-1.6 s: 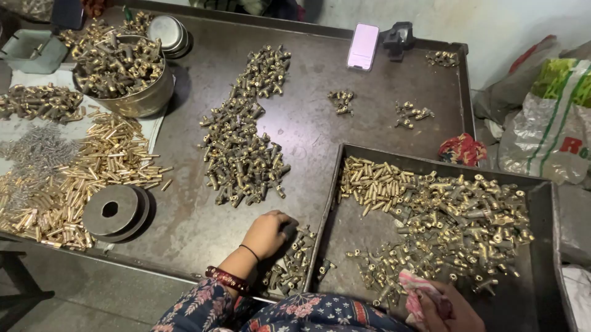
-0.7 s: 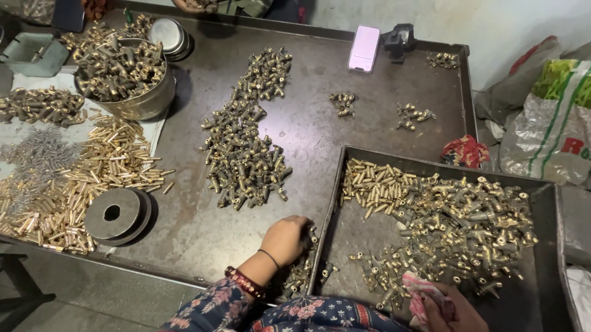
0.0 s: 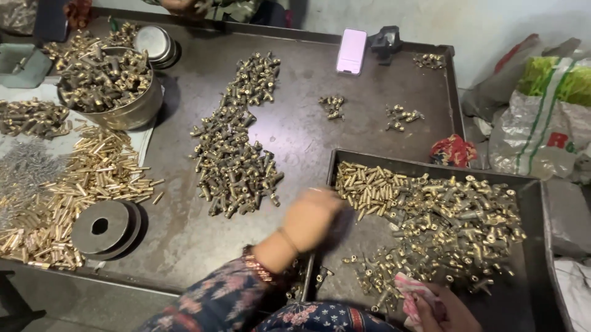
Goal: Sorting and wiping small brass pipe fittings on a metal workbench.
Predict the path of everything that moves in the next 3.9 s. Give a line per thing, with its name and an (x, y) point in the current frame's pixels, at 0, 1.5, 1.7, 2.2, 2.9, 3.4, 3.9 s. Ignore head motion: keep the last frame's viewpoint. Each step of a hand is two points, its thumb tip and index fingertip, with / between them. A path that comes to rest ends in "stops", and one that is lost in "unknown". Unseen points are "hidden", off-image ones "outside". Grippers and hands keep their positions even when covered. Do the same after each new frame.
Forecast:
pink and white cloth: (417, 299) (419, 298) (446, 304) (416, 299) stops
dark round hand tool with a metal tip: hidden (388, 291) (332, 254) (267, 262) (277, 250) (294, 253) (293, 241)
left hand: (332, 214)/(337, 209) (392, 291)/(395, 288) (326, 257)/(339, 242) (270, 264)/(271, 257) (277, 252)/(283, 240) (291, 256)/(295, 243) (289, 247)/(289, 240)
right hand: (417, 302)/(415, 284) (426, 296)/(418, 285) (445, 299)/(438, 305) (419, 304)/(403, 286) (413, 307)/(401, 289) (414, 304)/(402, 293) (417, 306)/(404, 295)

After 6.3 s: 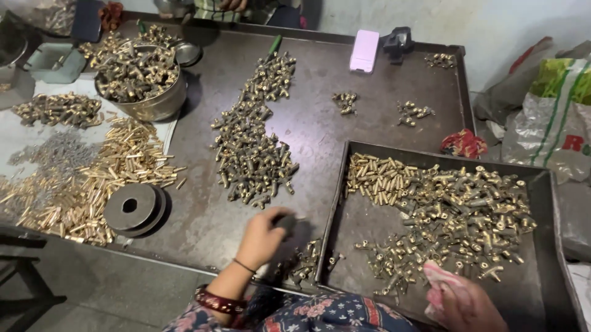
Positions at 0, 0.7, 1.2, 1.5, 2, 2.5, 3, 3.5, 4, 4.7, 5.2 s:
pink and white cloth: hidden (437, 286) (441, 287) (441, 289) (439, 292) (439, 295) (440, 293) (443, 290) (412, 294) (442, 288) (437, 290)
dark round hand tool with a metal tip: (286, 224) (292, 261) (287, 249) (294, 248) (271, 187) hidden hidden hidden (382, 278) (266, 236) (269, 236)
left hand: (284, 228)/(293, 213) (288, 263)/(295, 251) (285, 251)/(288, 239) (288, 255)/(296, 236) (264, 189)/(270, 176) (281, 220)/(284, 210) (362, 203)/(358, 200) (368, 221)/(363, 220) (388, 281)/(398, 280) (261, 241)/(267, 229) (266, 240)/(269, 231)

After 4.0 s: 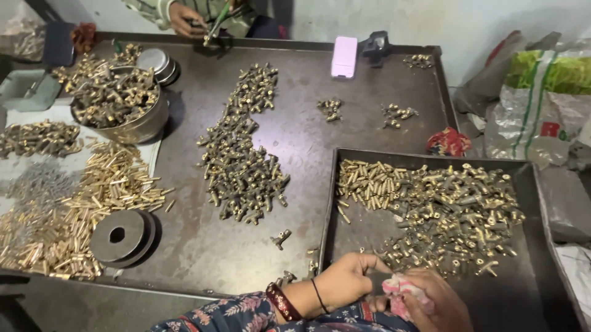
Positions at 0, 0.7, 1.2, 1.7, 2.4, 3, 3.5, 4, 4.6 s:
pink and white cloth: (407, 295) (436, 285) (432, 287) (430, 290) (424, 290) (430, 294) (398, 292) (459, 290) (431, 285)
dark round hand tool with a metal tip: (377, 282) (259, 251) (262, 251) (275, 240) (320, 229) (366, 218) (375, 281) (310, 248) (284, 264)
left hand: (383, 284)/(393, 282) (254, 257)/(259, 244) (260, 255)/(262, 246) (273, 239)/(274, 228) (308, 201)/(314, 191) (363, 228)/(370, 215) (382, 284)/(388, 282) (312, 253)/(316, 241) (278, 266)/(283, 258)
right hand: (407, 292)/(405, 280) (434, 290)/(423, 272) (431, 293)/(420, 278) (425, 295)/(411, 275) (423, 298)/(407, 279) (433, 297)/(439, 280) (402, 295)/(400, 272) (456, 292)/(451, 274) (436, 292)/(433, 277)

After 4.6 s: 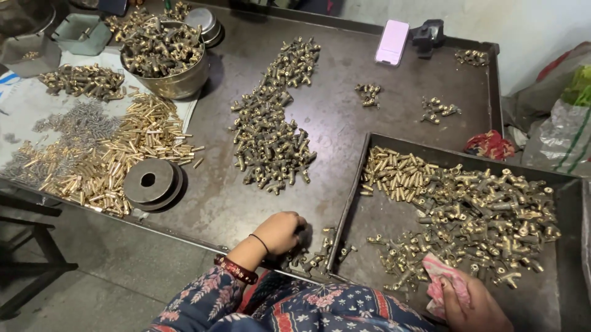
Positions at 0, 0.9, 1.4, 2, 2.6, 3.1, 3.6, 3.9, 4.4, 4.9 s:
pink and white cloth: (445, 283) (441, 290) (441, 292) (443, 286) (425, 288) (464, 298) (445, 289) stops
dark round hand tool with a metal tip: (303, 234) (273, 181) (320, 188) (390, 200) (402, 264) (324, 208) (317, 217) (318, 224) (319, 233) (303, 207)
left hand: (297, 235)/(303, 229) (266, 188)/(269, 181) (378, 200)/(378, 200) (389, 208)/(395, 204) (401, 272)/(416, 269) (331, 210)/(339, 202) (319, 217)/(323, 215) (318, 225)/(327, 226) (319, 233)/(330, 230) (303, 203)/(307, 198)
right hand: (449, 291)/(449, 276) (435, 301)/(425, 271) (439, 297)/(428, 279) (447, 295)/(443, 272) (423, 291)/(429, 273) (461, 292)/(447, 282) (446, 292)/(454, 278) (448, 295)/(456, 283) (449, 296)/(459, 283) (444, 297)/(439, 285)

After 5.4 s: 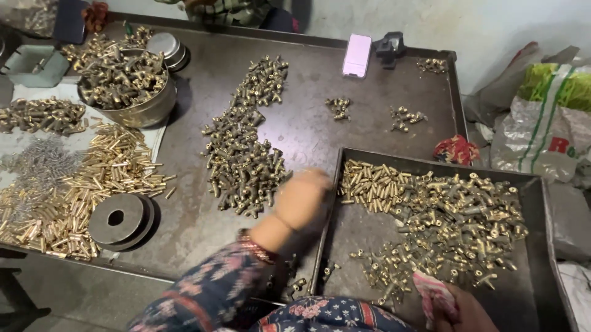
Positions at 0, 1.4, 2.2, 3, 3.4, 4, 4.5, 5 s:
pink and white cloth: (433, 297) (455, 285) (428, 289) (425, 289) (423, 293) stops
dark round hand tool with a metal tip: hidden (376, 262) (274, 265) (265, 186) (276, 164) hidden hidden hidden
left hand: (320, 194)/(327, 189) (381, 269)/(388, 258) (273, 267)/(275, 257) (265, 187)/(266, 179) (277, 166)/(280, 153) (362, 194)/(359, 192) (364, 195)/(359, 194) (360, 214)/(357, 216)
right hand: (437, 314)/(426, 287) (444, 293)/(435, 276) (427, 291)/(426, 277) (421, 296)/(412, 278) (419, 297)/(412, 279) (425, 300)/(430, 284) (427, 298)/(436, 280) (428, 304)/(438, 285)

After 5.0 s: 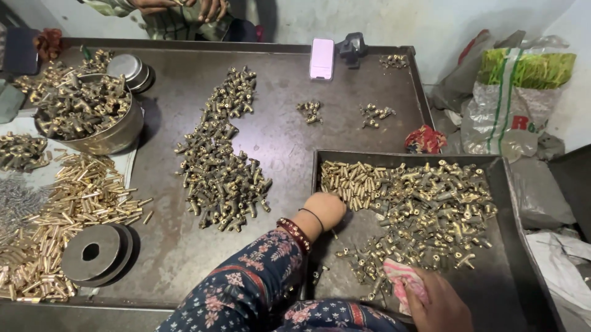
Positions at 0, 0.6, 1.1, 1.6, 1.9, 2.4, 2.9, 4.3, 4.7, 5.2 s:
pink and white cloth: (404, 283) (387, 272) (427, 269) (402, 274) (407, 276) (405, 276) (405, 274) (403, 281) (401, 287) (399, 292)
dark round hand tool with a metal tip: hidden (349, 267) (297, 259) (241, 291) (242, 298) (248, 299) (238, 279) (252, 223) (294, 234) (349, 250)
small brass tee fitting: (254, 292) (254, 292) (254, 292) (254, 292) (254, 292) (254, 292) (260, 273) hidden hidden hidden
left hand: (336, 212)/(334, 214) (353, 266)/(363, 259) (298, 258)/(303, 245) (236, 288)/(243, 279) (242, 303)/(246, 297) (249, 300)/(253, 294) (237, 279)/(243, 268) (247, 228)/(248, 222) (293, 214)/(299, 206) (343, 252)/(344, 245)
right hand: (409, 290)/(416, 270) (394, 275)/(390, 254) (416, 264)/(406, 252) (404, 279)/(402, 264) (410, 288)/(400, 274) (405, 282)/(400, 271) (409, 284)/(405, 265) (408, 291)/(398, 276) (405, 293)/(397, 273) (403, 293)/(405, 277)

